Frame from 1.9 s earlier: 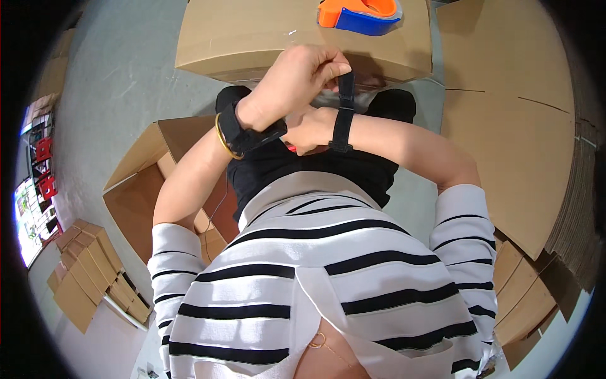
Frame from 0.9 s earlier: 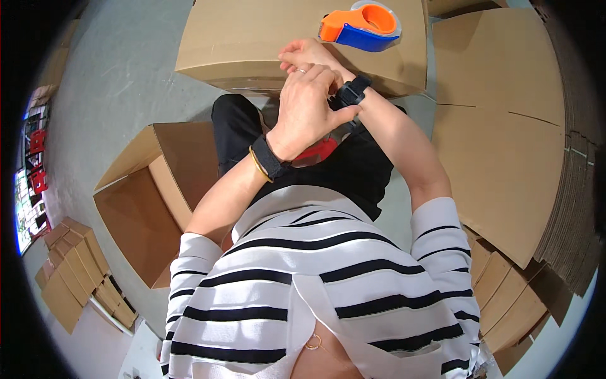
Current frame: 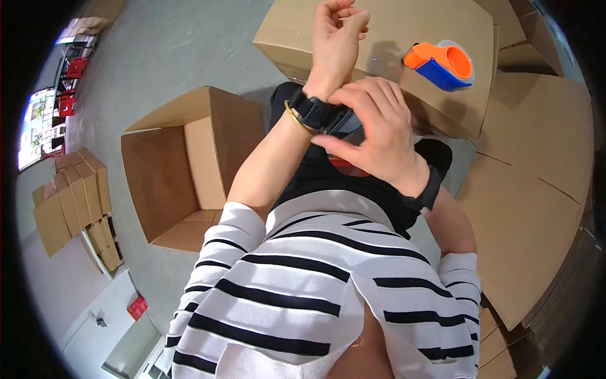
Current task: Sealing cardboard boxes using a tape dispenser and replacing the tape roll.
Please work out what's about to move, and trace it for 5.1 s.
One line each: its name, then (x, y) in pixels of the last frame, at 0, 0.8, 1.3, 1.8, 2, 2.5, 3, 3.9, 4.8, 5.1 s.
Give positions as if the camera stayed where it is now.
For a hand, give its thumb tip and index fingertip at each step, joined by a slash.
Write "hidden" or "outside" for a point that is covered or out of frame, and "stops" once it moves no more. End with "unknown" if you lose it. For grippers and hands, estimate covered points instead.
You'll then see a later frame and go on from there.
orange and blue tape dispenser: (440, 65) (440, 65) (440, 65) (440, 65) (440, 65) (440, 65) (440, 65) (454, 72) (430, 103) (409, 118)
large closed cardboard box: (383, 49) (383, 49) (383, 49) (383, 49) (383, 49) (383, 49) (383, 49) (388, 33) (395, 40) (395, 40)
left hand: (361, 14)/(353, 5) (377, 22)/(373, 11) (357, 13)/(355, 10) outside outside outside (360, 0)/outside (282, 35)/(263, 22) (385, 39)/(415, 68) (379, 16)/(414, 62)
right hand: (334, 121)/(346, 101) (353, 112)/(364, 97) (352, 123)/(360, 89) (324, 124)/(332, 99) (319, 130)/(324, 100) (311, 134)/(317, 100) (324, 129)/(324, 96) (455, 105)/(461, 88) (421, 156)/(404, 98) (421, 163)/(410, 116)

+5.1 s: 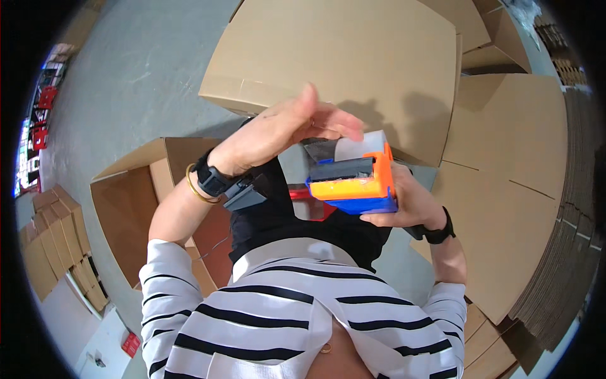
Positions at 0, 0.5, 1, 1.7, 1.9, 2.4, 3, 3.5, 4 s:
orange and blue tape dispenser: (353, 178) (365, 158) (444, 188) (416, 196) (405, 189) (445, 193) (482, 194) (480, 190) (478, 186)
large closed cardboard box: (336, 59) (336, 59) (336, 59) (336, 59) (336, 59) (336, 59) (336, 59) (344, 68) (366, 75)
left hand: (305, 83)/(355, 120) (325, 115)/(329, 120) (324, 93)/(333, 97) (393, 162)/(393, 171) (374, 157)/(372, 160) (260, 115)/(259, 120) (270, 91)/(267, 97) (265, 97)/(260, 92) (273, 98)/(268, 90)
right hand: (368, 223)/(354, 177) (392, 203)/(386, 176) (462, 223)/(457, 198) (438, 230)/(436, 204) (427, 226)/(430, 202) (466, 224)/(466, 206) (498, 223)/(493, 206) (499, 219)/(486, 198) (498, 212)/(489, 193)

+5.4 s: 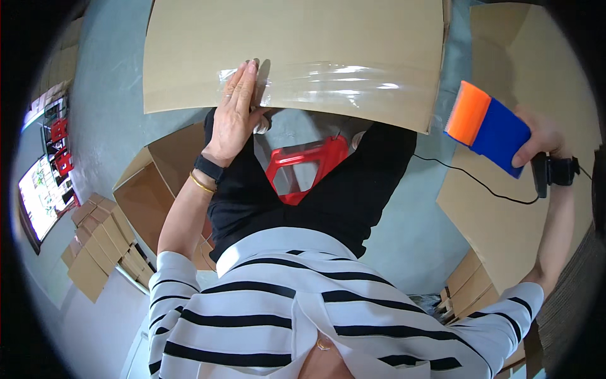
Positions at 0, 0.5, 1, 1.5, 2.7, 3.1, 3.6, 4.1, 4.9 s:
orange and blue tape dispenser: (488, 128) (480, 137) (474, 137) (456, 129) (455, 116) (460, 112) (266, 172) (125, 127) (451, 148)
large closed cardboard box: (298, 45) (296, 47) (313, 47) (315, 49) (326, 19) (321, 11) (329, 84) (242, 77) (283, 35)
left hand: (264, 110)/(254, 63) (256, 105)/(238, 56) (257, 105)/(257, 59) (250, 101)/(253, 58) (406, 118)/(453, 61) (408, 115)/(445, 74) (221, 165)/(226, 102) (149, 113)/(134, 56) (133, 105)/(127, 63)
right hand: (514, 166)/(498, 136) (508, 177)/(495, 147) (499, 170)/(493, 154) (480, 157)/(473, 142) (477, 143)/(455, 128) (481, 143)/(457, 117) (272, 229)/(270, 156) (112, 149)/(144, 116) (471, 176)/(467, 159)

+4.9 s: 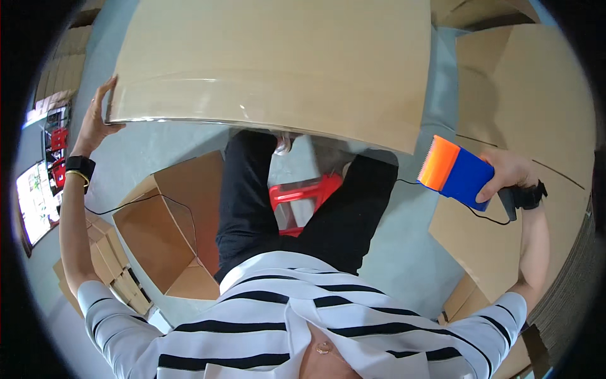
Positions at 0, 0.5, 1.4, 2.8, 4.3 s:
orange and blue tape dispenser: (456, 173) (444, 160) (442, 156) (428, 133) (332, 157)
large closed cardboard box: (275, 57) (274, 67) (278, 73) (309, 60) (370, 108)
left hand: (120, 123)/(118, 76) (99, 93)/(108, 83) (159, 140)/(142, 85) (335, 145)/(412, 89) (273, 172)/(275, 96)
right hand: (479, 203)/(474, 184) (467, 183)/(462, 171) (462, 173)/(449, 155) (455, 160)/(429, 149) (328, 180)/(302, 145)

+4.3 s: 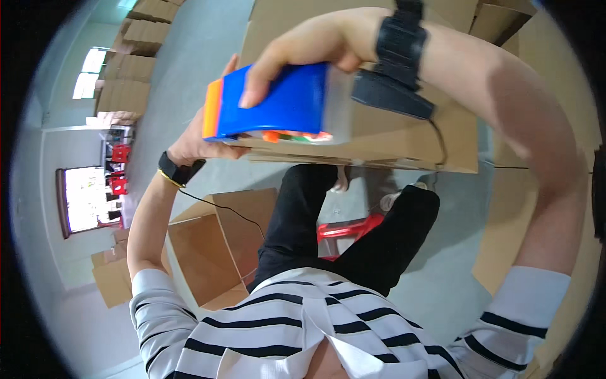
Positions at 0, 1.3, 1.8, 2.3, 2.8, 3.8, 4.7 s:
orange and blue tape dispenser: (275, 106) (491, 121) (483, 119) (486, 86) (454, 89) (423, 109) (416, 91)
large closed cardboard box: (360, 76) (316, 86) (304, 96) (305, 89) (298, 100) (298, 11) (312, 6)
left hand: (246, 158)/(247, 77) (177, 144)/(172, 108) (169, 148)/(161, 119) (171, 137)/(166, 119) (172, 142)/(160, 118) (326, 108)/(328, 33) (346, 83)/(352, 11)
right hand: (238, 114)/(251, 106) (526, 143)/(520, 134) (515, 130)/(513, 123) (526, 98)/(522, 89) (484, 97)/(481, 93) (456, 127)/(433, 126) (439, 112)/(419, 113)

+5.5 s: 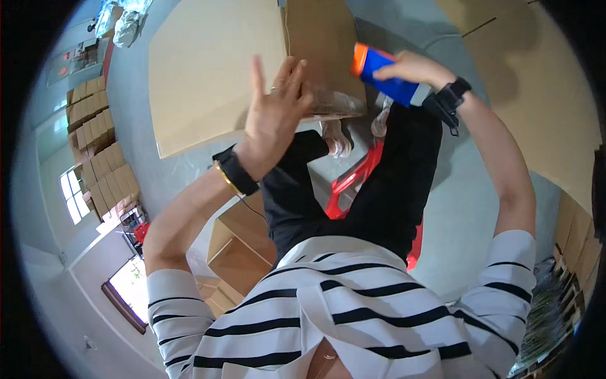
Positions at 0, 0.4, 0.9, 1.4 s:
orange and blue tape dispenser: (388, 75) (398, 59) (372, 40) (392, 41)
large closed cardboard box: (251, 66) (243, 69) (184, 69) (264, 93)
left hand: (293, 110)/(305, 83) (319, 128)/(320, 102) (242, 125)/(214, 91) (179, 182)/(176, 186)
right hand: (381, 86)/(395, 80) (404, 60)/(395, 66) (381, 38)/(367, 36) (382, 54)/(379, 44)

